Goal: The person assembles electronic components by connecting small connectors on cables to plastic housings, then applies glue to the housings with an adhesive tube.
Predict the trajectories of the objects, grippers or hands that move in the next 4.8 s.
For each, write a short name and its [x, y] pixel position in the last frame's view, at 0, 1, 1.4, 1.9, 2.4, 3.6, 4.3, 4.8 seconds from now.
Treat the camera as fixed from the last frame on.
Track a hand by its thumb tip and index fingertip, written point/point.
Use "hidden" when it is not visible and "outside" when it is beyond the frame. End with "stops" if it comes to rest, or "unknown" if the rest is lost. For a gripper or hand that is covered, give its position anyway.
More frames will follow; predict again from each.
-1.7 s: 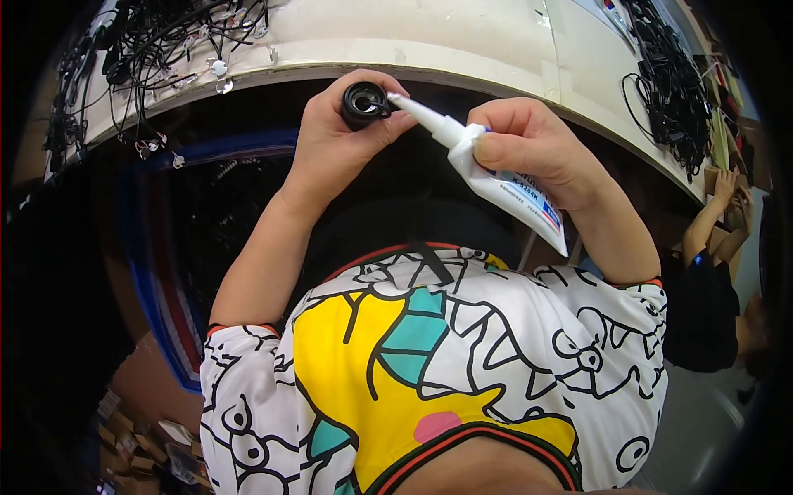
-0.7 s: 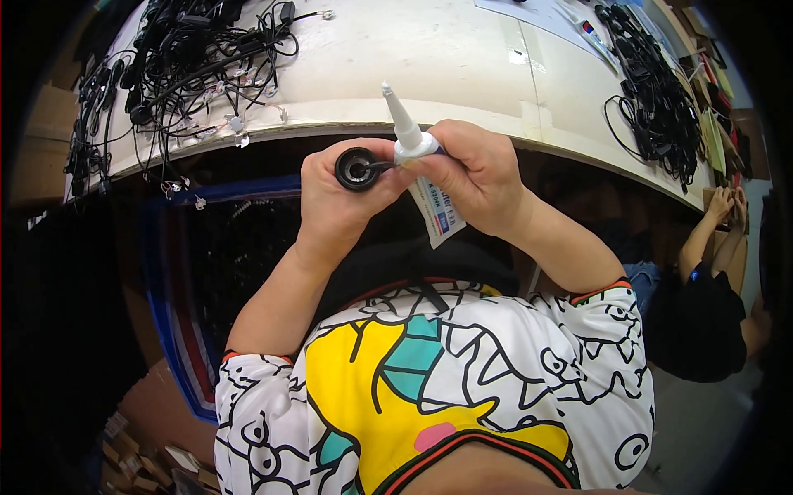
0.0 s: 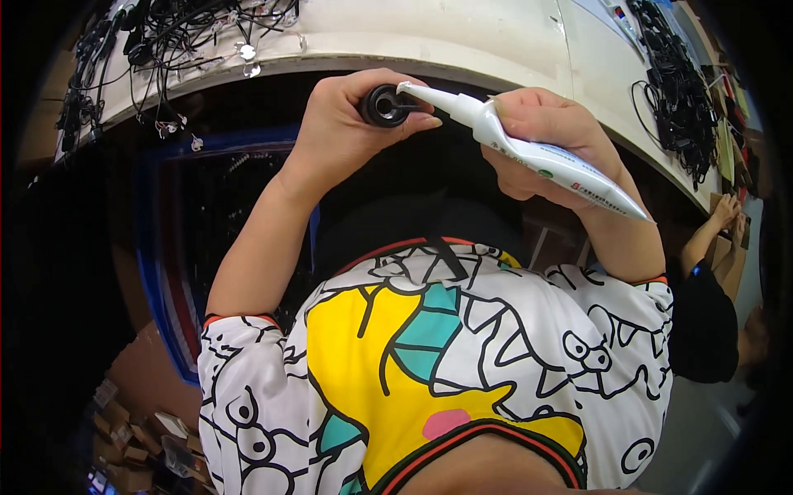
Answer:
black gooseneck lamp with cable: [384, 106] [385, 97] [414, 54] [445, 57] [377, 46] [454, 70] [369, 2] [365, 16]
white adhesive tube: [545, 161] [528, 148] [576, 43] [615, 32] [598, 18] stops
left hand: [432, 126]/[428, 101] [415, 120]/[415, 100] [419, 67]/[433, 54] [457, 93]/[463, 22] [449, 54]/outside [434, 101]/[450, 43] [372, 18]/[384, 2] [356, 35]/[378, 22]
right hand: [504, 111]/[499, 145] [458, 122]/[454, 126] [563, 2]/[550, 21] [595, 14]/[597, 12] [393, 181]/[387, 178] [516, 116]/[522, 33] outside outside

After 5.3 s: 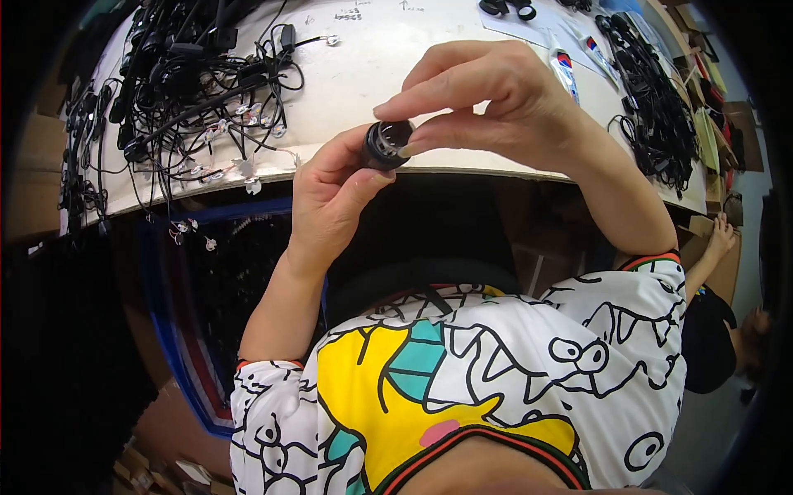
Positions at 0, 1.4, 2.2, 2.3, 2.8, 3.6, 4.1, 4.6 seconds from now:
black gooseneck lamp with cable: [387, 145] [413, 159] [429, 193] [429, 186] [421, 173] [426, 183] [423, 188] [316, 148]
small clear lens: [395, 135] [426, 156] [436, 201] [437, 192] hidden hidden hidden hidden
black plastic ring cap: hidden [439, 150] [443, 185] [442, 176] [438, 168] [447, 173] [437, 174] [316, 129]
left hand: [385, 168]/[389, 130] [408, 188]/[412, 147] [433, 218]/[439, 187] [431, 210]/[438, 182] [431, 195]/[437, 167] [438, 203]/[435, 178] [430, 199]/[422, 174] [357, 203]/[366, 172]
right hand: [418, 141]/[396, 120] [459, 173]/[419, 127] [458, 189]/[435, 161] [456, 184]/[431, 153] [456, 181]/[423, 146] [446, 198]/[449, 146] [473, 222]/[490, 166] [438, 222]/[415, 203]

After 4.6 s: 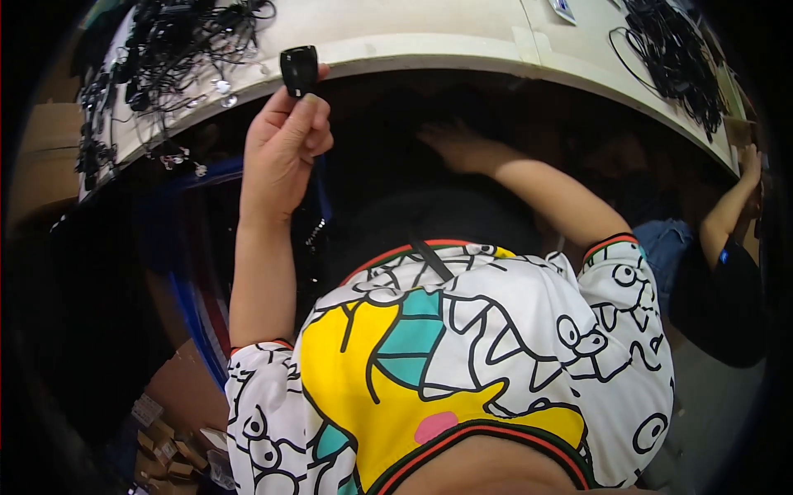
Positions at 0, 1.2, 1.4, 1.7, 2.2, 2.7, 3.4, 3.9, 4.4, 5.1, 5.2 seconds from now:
black gooseneck lamp with cable: [299, 74] outside hidden hidden hidden hidden hidden hidden hidden hidden hidden
black plastic ring cap: [297, 57] outside hidden hidden hidden hidden hidden hidden hidden hidden hidden
left hand: [313, 95]/[328, 72] [458, 9]/outside [498, 21]/outside [498, 59]/[506, 37] [469, 50]/[476, 39] [444, 46]/[451, 37] [135, 48]/[135, 36] [138, 50]/[131, 52] [138, 36]/[130, 24] unknown
right hand: [447, 156]/[421, 137] [506, 137]/[479, 133] [662, 77]/[650, 65] unknown

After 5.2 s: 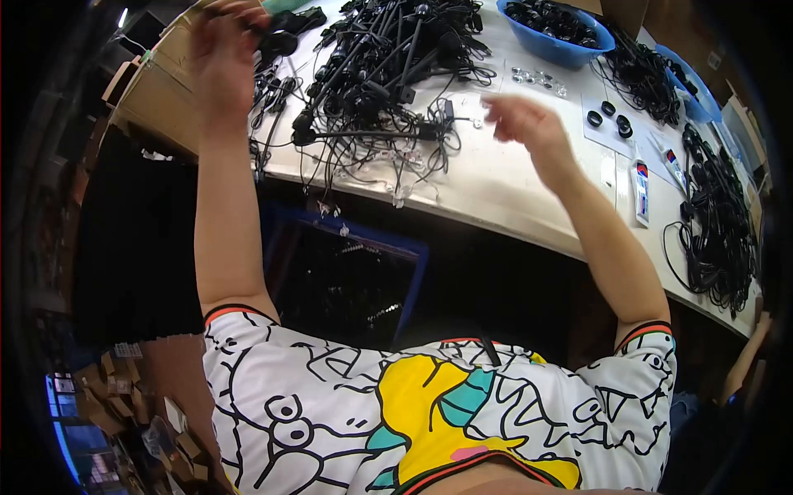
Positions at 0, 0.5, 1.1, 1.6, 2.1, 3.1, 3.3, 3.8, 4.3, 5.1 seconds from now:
black gooseneck lamp with cable: [275, 42] [326, 71] [381, 46] [405, 11] [451, 133] [514, 257] [540, 281] hidden hidden hidden
left hand: [228, 19]/[231, 4] [321, 59]/[332, 32] [306, 63]/[311, 62] outside [434, 123]/[473, 121] [509, 275]/[536, 236] [542, 292]/[556, 269] [513, 289]/[522, 264] [472, 249]/[476, 243] [484, 260]/[482, 258]
right hand: [506, 105]/[483, 104] [417, 125]/[407, 122] [438, 72]/[417, 84] [493, 107]/[471, 108] [531, 257]/[510, 255] [550, 265]/[548, 245] [549, 277]/[547, 272] [506, 268]/[504, 270] [496, 271]/[498, 277] [507, 271]/[508, 281]

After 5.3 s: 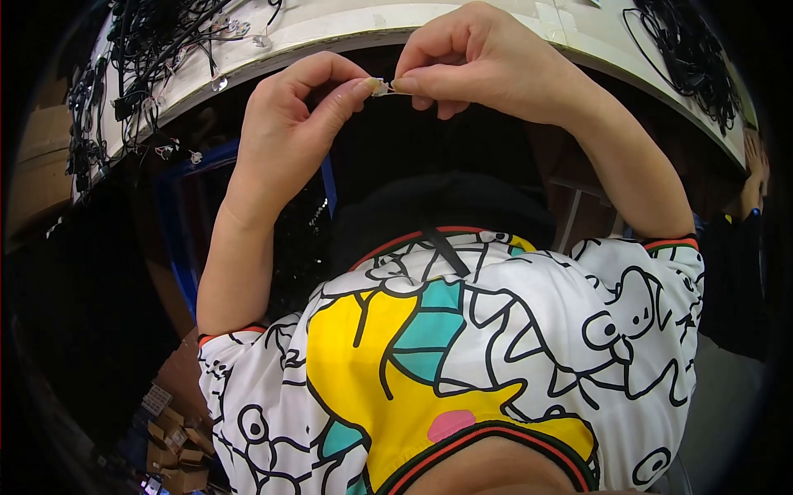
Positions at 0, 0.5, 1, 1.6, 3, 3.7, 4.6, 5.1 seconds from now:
white adhesive tube: outside outside outside outside outside [519, 107] [474, 128] [457, 104]
black gooseneck lamp with cable: hidden hidden hidden hidden [309, 37] [357, 105] [373, 116] [356, 106]
left hand: [365, 85]/[365, 84] [349, 63]/[366, 66] [370, 87]/[368, 85] [361, 44]/[371, 56] [346, 27]/[346, 38] [409, 119]/[390, 104] [404, 140]/[400, 112] [405, 128]/[391, 104]
right hand: [412, 81]/[417, 95] [394, 67]/[388, 69] [402, 79]/[394, 75] [422, 59]/[408, 46] outside [460, 93]/[454, 111] [430, 114]/[431, 132] [407, 93]/[420, 122]

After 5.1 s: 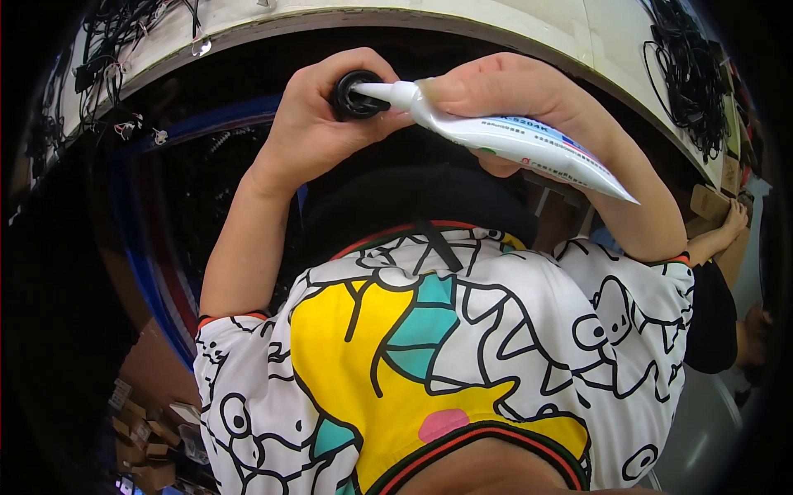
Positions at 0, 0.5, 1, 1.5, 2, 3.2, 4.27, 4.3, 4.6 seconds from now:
white adhesive tube: [514, 140] [525, 158] [542, 157] [578, 121] [603, 3] outside outside outside hidden
black gooseneck lamp with cable: [358, 95] [367, 95] [376, 96] [395, 55] [444, 44] [370, 39] outside outside [320, 4]
left hand: [410, 127]/[400, 99] [404, 131]/[401, 102] [416, 123]/[410, 102] [455, 89]/[445, 52] [453, 78]/[476, 24] [440, 77]/outside [355, 18]/outside [350, 14]/outside [338, 20]/outside
right hand: [436, 98]/[436, 128] [459, 143]/[447, 154] [441, 138]/[448, 148] [523, 87]/[500, 93] outside [389, 145]/[392, 140] unknown

